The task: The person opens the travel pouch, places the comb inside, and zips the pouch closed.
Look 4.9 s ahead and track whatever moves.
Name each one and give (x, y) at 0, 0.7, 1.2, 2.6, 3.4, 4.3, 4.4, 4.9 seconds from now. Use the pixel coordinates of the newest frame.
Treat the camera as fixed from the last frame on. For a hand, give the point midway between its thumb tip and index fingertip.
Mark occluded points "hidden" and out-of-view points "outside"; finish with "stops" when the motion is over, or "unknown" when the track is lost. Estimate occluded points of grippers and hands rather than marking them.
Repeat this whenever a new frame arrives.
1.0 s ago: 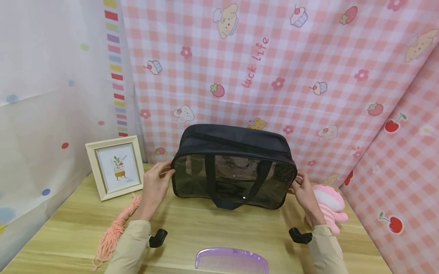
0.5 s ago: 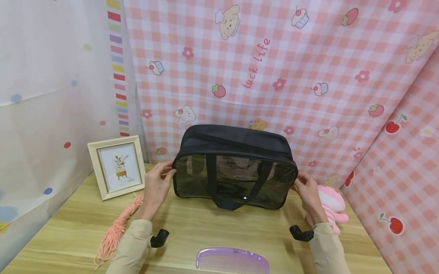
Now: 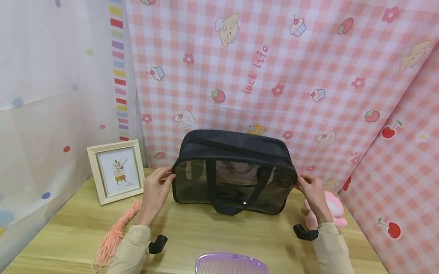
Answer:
right hand: (292, 173) (294, 164) (292, 157) (268, 141) (253, 135) (237, 132) (235, 132) (221, 131)

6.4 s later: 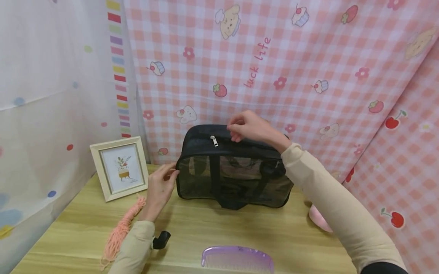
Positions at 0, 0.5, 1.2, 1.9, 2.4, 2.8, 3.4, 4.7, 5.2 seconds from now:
purple comb: (237, 258) (237, 258) (237, 258) (237, 258) (238, 257) (238, 256) (242, 253) (266, 181) (282, 154)
right hand: (226, 129) (240, 148) (265, 203) (260, 246) (260, 253) (262, 254) (263, 242) (293, 184) (309, 160)

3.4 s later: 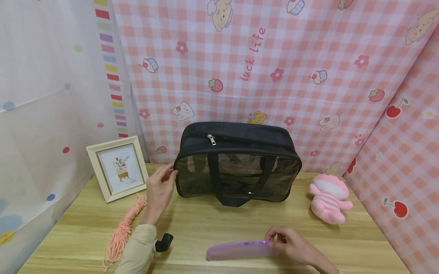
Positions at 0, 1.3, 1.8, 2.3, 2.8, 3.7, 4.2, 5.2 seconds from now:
purple comb: (244, 250) (265, 176) (281, 149) (283, 143) (278, 136) (274, 136) (271, 137) (257, 150)
right hand: (264, 238) (292, 179) (309, 154) (307, 140) (303, 132) (298, 126) (292, 125) (267, 135)

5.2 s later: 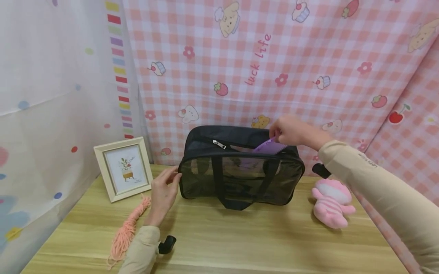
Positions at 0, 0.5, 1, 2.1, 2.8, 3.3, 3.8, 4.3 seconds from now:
right hand: (271, 138) (267, 145) (266, 145) (219, 146) (219, 144) (223, 138) (237, 139) (253, 141)

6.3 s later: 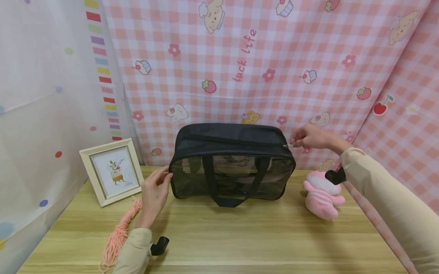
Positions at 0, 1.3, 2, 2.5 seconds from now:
right hand: (287, 145) (295, 155) (293, 162) (291, 165)

